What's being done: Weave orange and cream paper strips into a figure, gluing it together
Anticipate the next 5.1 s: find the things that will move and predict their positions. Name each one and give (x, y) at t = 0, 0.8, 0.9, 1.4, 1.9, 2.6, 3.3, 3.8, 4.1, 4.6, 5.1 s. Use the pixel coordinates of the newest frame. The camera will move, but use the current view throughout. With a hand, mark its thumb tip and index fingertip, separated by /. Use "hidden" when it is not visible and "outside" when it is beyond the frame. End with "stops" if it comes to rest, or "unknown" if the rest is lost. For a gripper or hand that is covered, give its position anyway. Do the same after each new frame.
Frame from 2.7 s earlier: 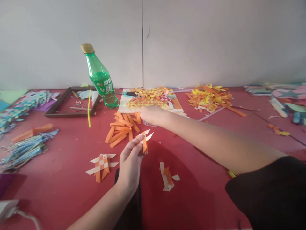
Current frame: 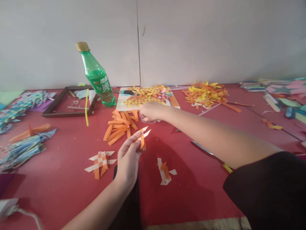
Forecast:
orange and cream woven paper fish: (142, 137) (141, 141) (141, 142) (143, 140) (154, 160) (158, 164) stops
left hand: (140, 139)/(141, 133) (143, 138)/(134, 129) (141, 138)/(134, 131) (143, 135)/(141, 134) (154, 153)/(155, 144) (161, 153)/(164, 150) (163, 158)/(166, 156) (162, 156)/(165, 155) (161, 155)/(162, 154) (152, 144)/(150, 142) (152, 141)/(152, 141)
right hand: (149, 119)/(151, 122) (164, 141)/(160, 141) (167, 140)/(162, 141) (165, 140)/(166, 142) (166, 137)/(165, 137) (166, 151)/(161, 151) (162, 151)/(162, 156) (166, 150)/(166, 158) (173, 144)/(172, 154) (167, 154)/(167, 158) (189, 114)/(188, 117)

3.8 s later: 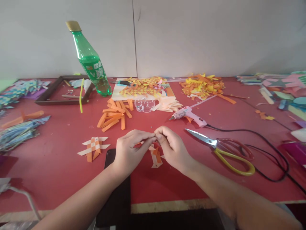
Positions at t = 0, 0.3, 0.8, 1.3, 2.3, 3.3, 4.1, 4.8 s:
orange and cream woven paper fish: (148, 145) (148, 145) (148, 145) (148, 145) (148, 145) (149, 143) (129, 125) (141, 127)
pink hot glue gun: (188, 113) (188, 113) (188, 113) (188, 113) (188, 113) (188, 113) (190, 111) (180, 110)
left hand: (153, 138)/(156, 137) (152, 138)/(153, 137) (144, 128)/(143, 127) (144, 124)/(144, 126) (141, 104)/(141, 100) (150, 136)/(141, 134) (135, 124)/(132, 126) (145, 131)/(144, 135)
right hand: (157, 133)/(157, 141) (164, 127)/(163, 137) (159, 137)/(158, 142) (181, 99)/(181, 103) (196, 92)/(192, 91) (214, 136)/(209, 136) (197, 115)/(195, 118) (180, 98)/(174, 99)

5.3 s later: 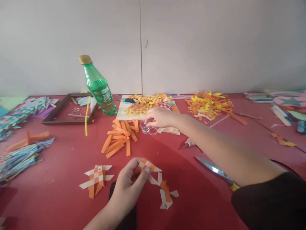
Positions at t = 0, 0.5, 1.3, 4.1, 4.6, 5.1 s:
orange and cream woven paper fish: (147, 167) (146, 167) (147, 167) (159, 164) (161, 169) (162, 169)
pink hot glue gun: (190, 143) (190, 143) (190, 143) hidden (198, 182) (200, 183)
left hand: (152, 166)/(151, 169) (151, 165)/(151, 167) (151, 165)/(151, 167) (158, 163)/(156, 167) (159, 165)/(158, 170) (160, 166)/(159, 167)
right hand: (150, 123)/(148, 125) (153, 128)/(152, 131) (150, 130)/(151, 129) unknown

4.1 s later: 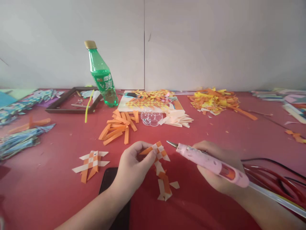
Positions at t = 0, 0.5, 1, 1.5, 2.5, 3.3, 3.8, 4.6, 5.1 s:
orange and cream woven paper fish: (158, 152) (161, 156) (161, 156) (163, 157) (163, 156) (162, 158) (160, 155) (154, 149) (155, 152)
pink hot glue gun: hidden (202, 167) (203, 167) (211, 167) (212, 168) (212, 170) (215, 172) (214, 177) (213, 178)
left hand: (156, 148)/(155, 153) (158, 150)/(156, 156) (159, 150)/(157, 154) (161, 151)/(161, 153) (160, 151)/(160, 152) (161, 153)/(159, 155) (160, 152)/(157, 153) (142, 156)/(157, 160) (140, 160)/(157, 164)

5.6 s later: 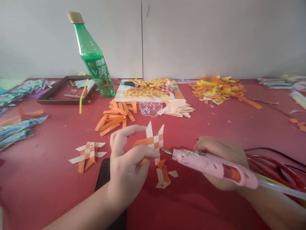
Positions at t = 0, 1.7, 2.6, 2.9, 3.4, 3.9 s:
orange and cream woven paper fish: (154, 142) (152, 136) (159, 144) (166, 154) (167, 157) (165, 159)
pink hot glue gun: (213, 167) (203, 124) stops
left hand: (139, 150)/(155, 156) (152, 137)/(150, 136) (158, 142)/(155, 142) (166, 151)/(161, 151) (169, 153)/(164, 155) (170, 155)/(164, 156)
right hand: (198, 155)/(202, 159) (207, 125)/(209, 129) (174, 139)/(172, 141) (180, 147)/(179, 146) (177, 150)/(173, 151) (175, 154)/(171, 151)

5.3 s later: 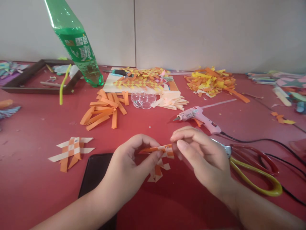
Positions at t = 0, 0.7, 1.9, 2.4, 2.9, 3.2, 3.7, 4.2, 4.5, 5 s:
orange and cream woven paper fish: (163, 152) (161, 145) (151, 136) (152, 138) (148, 134) (147, 135) (147, 136) stops
pink hot glue gun: (197, 114) (197, 114) (196, 115) (215, 111) (211, 133) (207, 150) (207, 149) (207, 149) (206, 148) (203, 138)
left hand: (162, 150)/(158, 152) (152, 152)/(157, 153) (151, 138)/(145, 141) (150, 136)/(149, 140) (149, 135)/(143, 138) (148, 136)/(144, 136) (150, 137)/(145, 138) (150, 137)/(145, 138) (148, 136)/(145, 138) (149, 138)/(145, 141)
right hand: (177, 142)/(173, 141) (173, 143)/(171, 149) (205, 116)/(211, 116) (207, 122)/(215, 121) unknown

